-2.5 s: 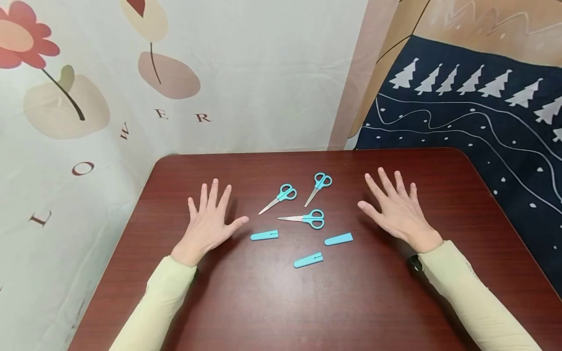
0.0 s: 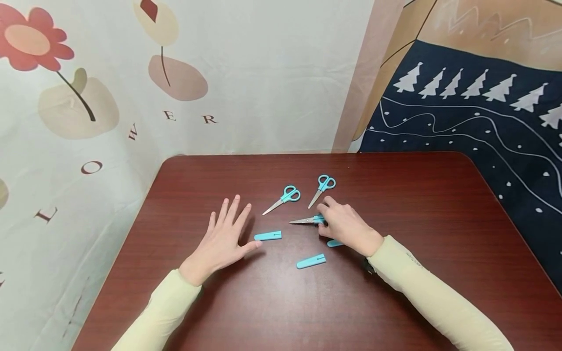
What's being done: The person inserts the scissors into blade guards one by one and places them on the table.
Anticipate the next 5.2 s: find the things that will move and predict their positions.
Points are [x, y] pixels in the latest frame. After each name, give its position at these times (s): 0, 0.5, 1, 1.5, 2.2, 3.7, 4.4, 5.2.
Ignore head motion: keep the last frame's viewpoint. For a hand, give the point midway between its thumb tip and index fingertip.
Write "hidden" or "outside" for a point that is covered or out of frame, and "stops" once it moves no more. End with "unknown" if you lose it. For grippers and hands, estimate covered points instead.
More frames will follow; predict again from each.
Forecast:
blue-handled scissors: [315, 220] [324, 216] [335, 215] [343, 216] [349, 214] [335, 223] [332, 225] [330, 226]
blue blade guard: [268, 236] [268, 236] [268, 236] [269, 235] [269, 235] [277, 225] [284, 224] [286, 225]
right hand: [313, 222] [321, 219] [332, 218] [341, 220] [345, 218] [331, 227] [328, 228] [326, 230]

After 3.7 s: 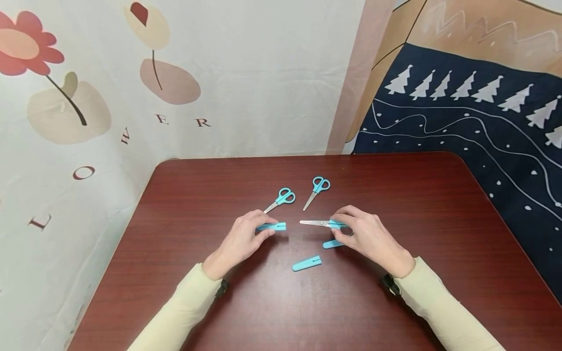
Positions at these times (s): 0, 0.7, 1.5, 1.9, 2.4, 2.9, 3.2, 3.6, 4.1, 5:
blue-handled scissors: [329, 224] [326, 226] [324, 228] [324, 228] [323, 228] [320, 227] [318, 227] stops
blue blade guard: [272, 227] [279, 226] [280, 227] [281, 227] [281, 227] [283, 227] [284, 227] [285, 227] [288, 228] [290, 228]
right hand: [326, 228] [322, 230] [320, 231] [321, 231] [319, 231] [317, 232] [314, 231] [312, 231] stops

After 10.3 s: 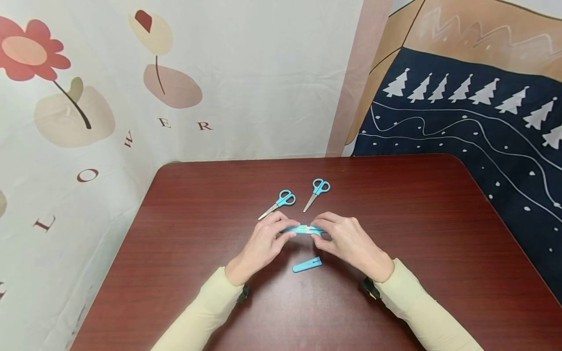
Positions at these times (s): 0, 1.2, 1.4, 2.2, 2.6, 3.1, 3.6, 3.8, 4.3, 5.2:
blue-handled scissors: [312, 229] [312, 229] [311, 230] [311, 230] [309, 235] [308, 236] [300, 232] [290, 229] [268, 223] [247, 206]
blue blade guard: [294, 229] [295, 229] [296, 230] [297, 230] [295, 236] [294, 237] [285, 233] [275, 231] [254, 226] [234, 207]
left hand: [290, 231] [291, 231] [292, 231] [293, 232] [291, 240] [290, 240] [279, 237] [271, 235] [249, 229] [228, 209]
right hand: [305, 232] [304, 232] [304, 232] [305, 233] [303, 239] [301, 240] [309, 232] [314, 229] [327, 226] [341, 222]

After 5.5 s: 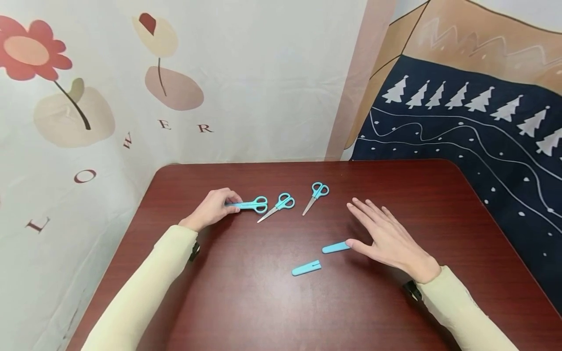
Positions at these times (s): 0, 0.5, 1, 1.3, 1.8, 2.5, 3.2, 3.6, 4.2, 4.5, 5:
blue-handled scissors: [314, 197] [314, 197] [314, 197] [314, 197] [314, 197] [318, 199] [337, 203] [346, 202] [354, 208] [359, 209] [363, 212]
left hand: [232, 208] [232, 207] [234, 201] [239, 207] [252, 227] [270, 250] [289, 265] [298, 268] stops

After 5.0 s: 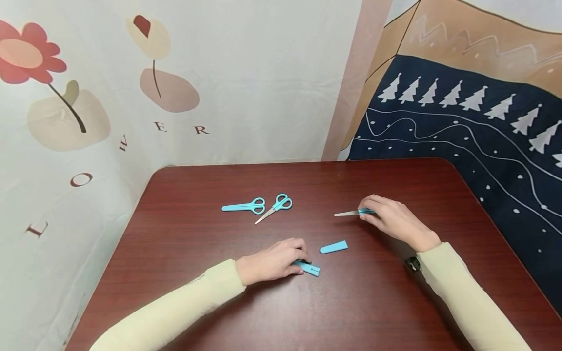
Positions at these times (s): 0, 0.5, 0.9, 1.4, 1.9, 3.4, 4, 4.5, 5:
blue-handled scissors: [360, 212] [360, 212] [356, 218] [350, 222] [340, 228] [324, 236] [319, 237] [315, 237] [314, 238]
blue blade guard: [306, 267] [305, 266] [301, 261] [292, 247] [286, 239] [284, 238] [286, 239] stops
left hand: [298, 271] [297, 268] [292, 263] [284, 250] [280, 242] [278, 240] [279, 240] [283, 241] [284, 241]
right hand: [353, 215] [353, 216] [349, 221] [343, 225] [333, 234] [317, 240] [313, 242] [310, 243] [309, 242]

